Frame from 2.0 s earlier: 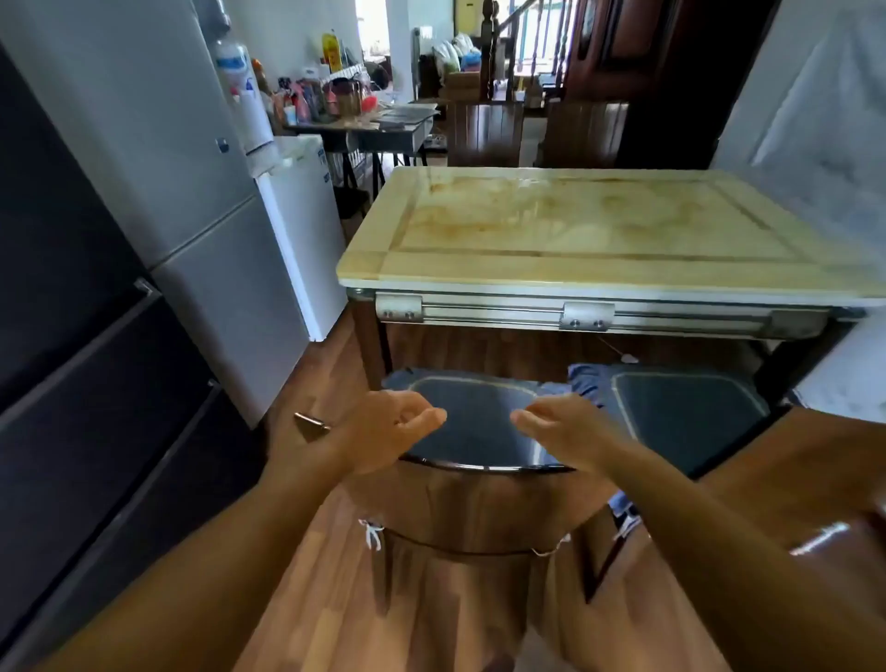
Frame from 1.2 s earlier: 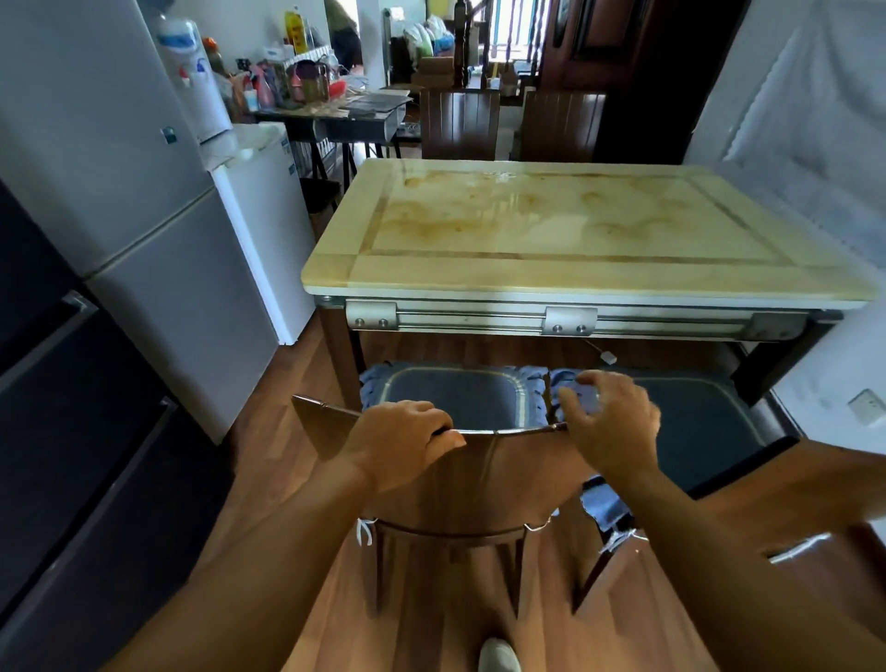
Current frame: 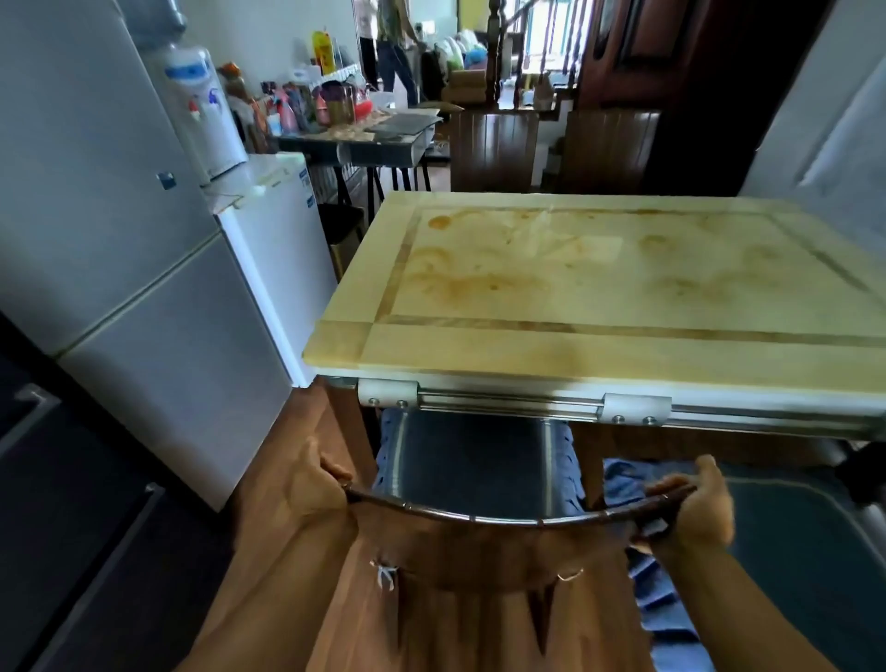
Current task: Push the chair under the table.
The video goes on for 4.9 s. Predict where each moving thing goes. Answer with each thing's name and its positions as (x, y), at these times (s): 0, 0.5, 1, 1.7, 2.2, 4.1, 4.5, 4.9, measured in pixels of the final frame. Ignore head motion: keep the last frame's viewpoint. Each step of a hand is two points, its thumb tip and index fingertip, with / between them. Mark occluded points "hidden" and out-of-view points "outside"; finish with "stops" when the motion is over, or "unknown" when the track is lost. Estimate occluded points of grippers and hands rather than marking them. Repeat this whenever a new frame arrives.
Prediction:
wooden chair with blue cushion: (478, 533) (469, 442) (467, 408) (460, 409) stops
wooden chair with blue cushion: (796, 568) (796, 568) (796, 568) (796, 568) (796, 568) hidden outside outside
left hand: (316, 442)/(336, 466) (333, 332)/(342, 350) (346, 317)/(354, 324) (436, 311)/(431, 308) (636, 380)/(657, 394) outside unknown
right hand: (694, 451)/(676, 480) (640, 354)/(627, 366) (602, 327)/(591, 330) (573, 314)/(588, 317) (734, 377)/(709, 391) outside unknown

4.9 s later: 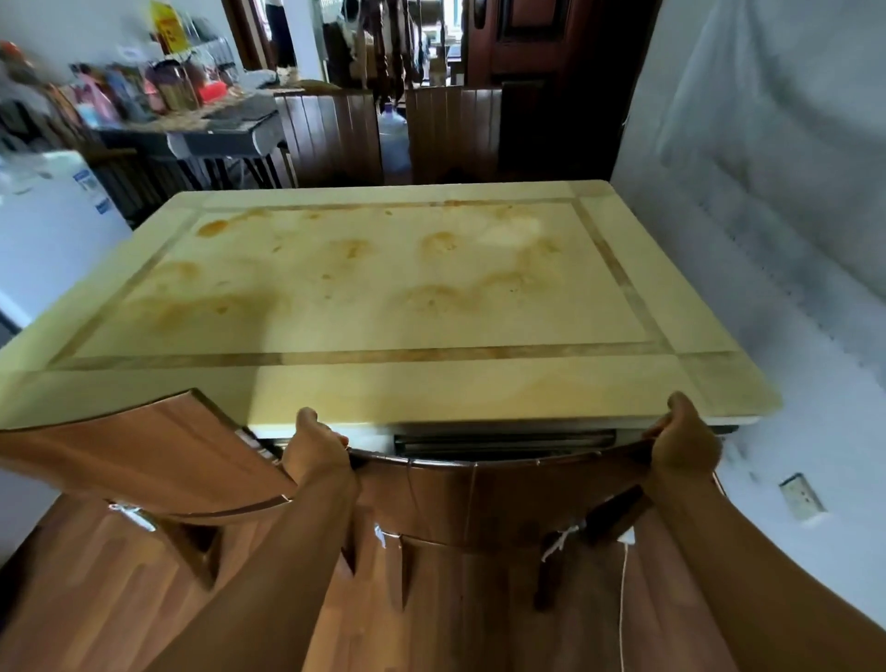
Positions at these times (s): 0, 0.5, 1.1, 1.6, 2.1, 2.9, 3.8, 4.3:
wooden chair with blue cushion: (485, 502) (480, 434) (502, 72) stops
left hand: (313, 409)/(323, 424) (336, 364)/(354, 375) (426, 336)/(398, 336) (626, 314)/(635, 329) (796, 283)/(816, 299) (809, 183)/(826, 188) (616, 135)/(621, 139) (603, 100)/(609, 105)
right hand: (668, 394)/(657, 414) (639, 351)/(614, 372) (634, 344)/(629, 355) (735, 313)/(713, 333) outside/(870, 309) (864, 180)/(847, 195) (642, 120)/(628, 132) (622, 87)/(615, 94)

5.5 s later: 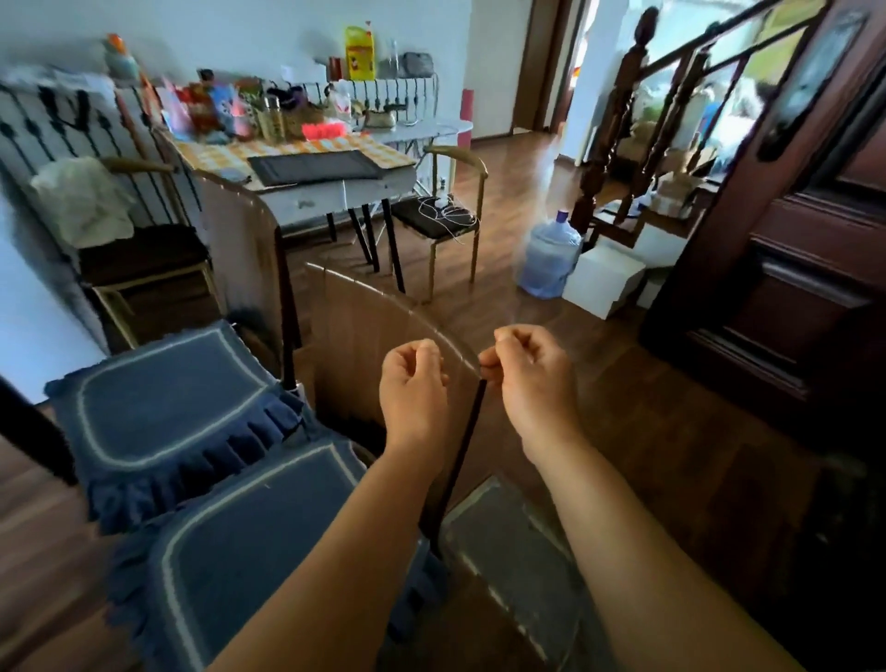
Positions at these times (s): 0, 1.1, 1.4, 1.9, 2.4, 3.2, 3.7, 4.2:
wooden chair with blue cushion: (353, 423) (353, 423) (353, 423) (353, 423) (394, 411) (348, 419) (292, 429) (193, 485)
left hand: (424, 342)/(433, 342) (371, 293)/(374, 297) (377, 311)/(377, 315) (396, 324)/(413, 321) (453, 357)/(460, 362) (439, 426)/(422, 394) (316, 474)/(323, 428) outside/(52, 630)
right hand: (502, 327)/(493, 329) (360, 259)/(363, 261) (347, 270)/(351, 273) (328, 286)/(322, 291) (341, 283)/(318, 288) (243, 267)/(268, 284) unknown

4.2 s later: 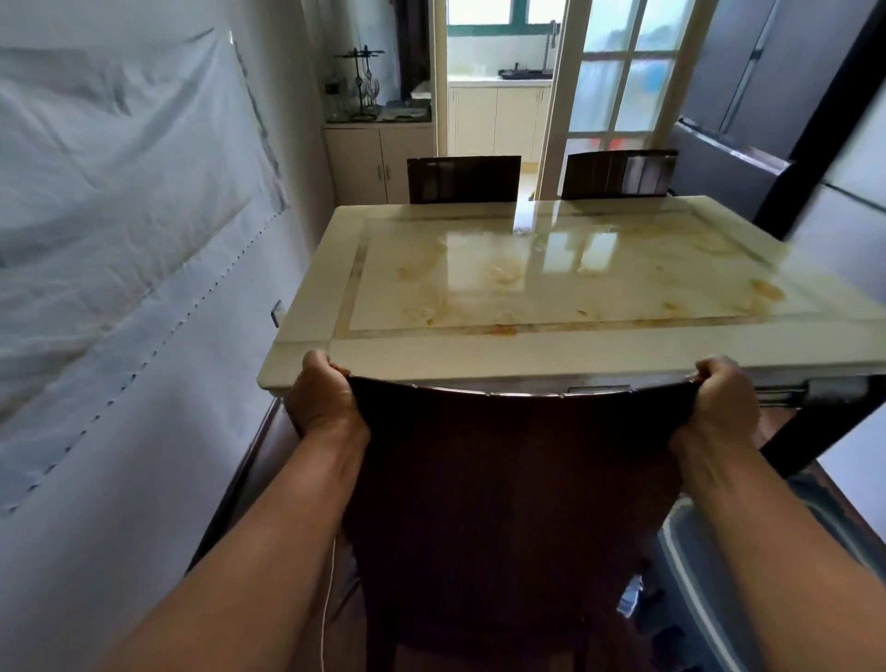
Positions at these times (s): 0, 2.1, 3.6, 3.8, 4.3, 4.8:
wooden chair with blue cushion: (512, 506) (478, 437) (457, 434) stops
wooden chair with blue cushion: (706, 589) (706, 589) (706, 589) (706, 589) (706, 589) outside
left hand: (320, 360)/(347, 365) (341, 344)/(366, 360) (821, 446)/(838, 462) outside outside outside
right hand: (697, 358)/(691, 368) (590, 352)/(582, 352) outside outside outside outside

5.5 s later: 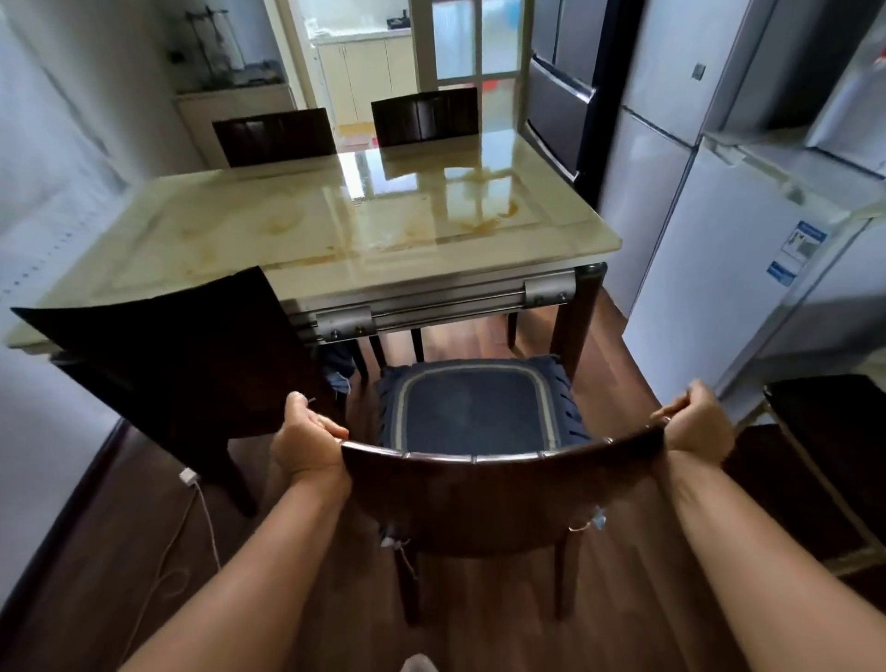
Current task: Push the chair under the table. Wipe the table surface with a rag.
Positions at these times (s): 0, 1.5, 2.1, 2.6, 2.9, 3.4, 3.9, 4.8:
wooden chair with blue cushion: (491, 485) (472, 352) (479, 357) (469, 350) (465, 349) (469, 338) (456, 328) (456, 328)
left hand: (308, 394)/(334, 427) (350, 222)/(375, 226) (400, 252)/(370, 280) (401, 252)/(372, 267) (399, 250)/(374, 268) (412, 225)/(374, 257) (472, 166)/(475, 178) outside
right hand: (693, 387)/(669, 406) (567, 195)/(558, 200) (521, 224)/(543, 245) (501, 241)/(508, 246) (500, 240)/(517, 253) (501, 184)/(522, 247) (557, 173)/(544, 189) outside

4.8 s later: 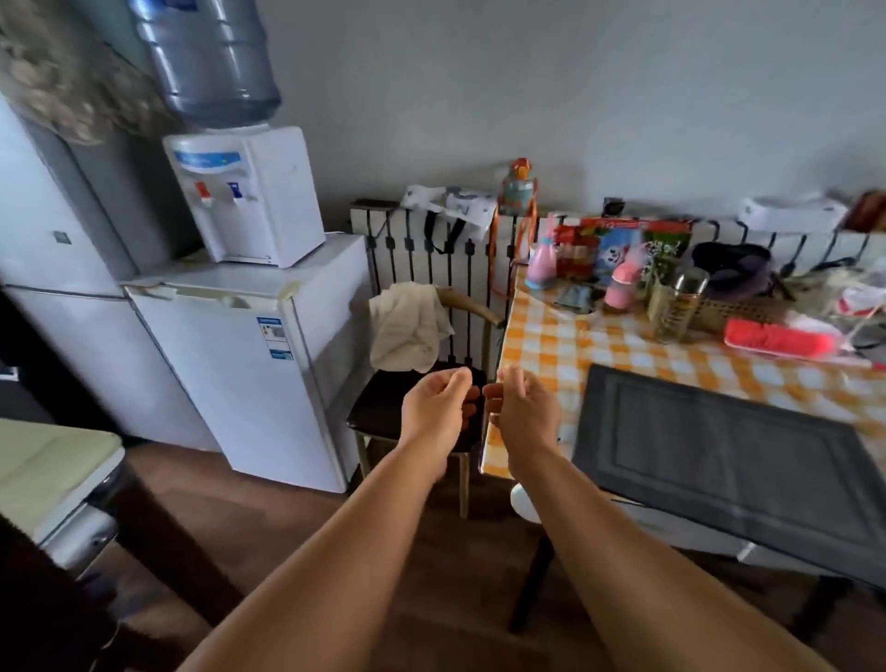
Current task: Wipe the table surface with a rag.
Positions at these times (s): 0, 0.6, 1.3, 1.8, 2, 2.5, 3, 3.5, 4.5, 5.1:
gray rag: hidden (522, 408) (432, 371) outside outside hidden hidden hidden hidden hidden
left hand: (465, 367)/(475, 376) (517, 400)/(505, 403) (427, 363)/(434, 371) outside outside unknown
right hand: (511, 364)/(491, 380) (524, 400)/(534, 382) (438, 362)/(437, 337) outside outside unknown

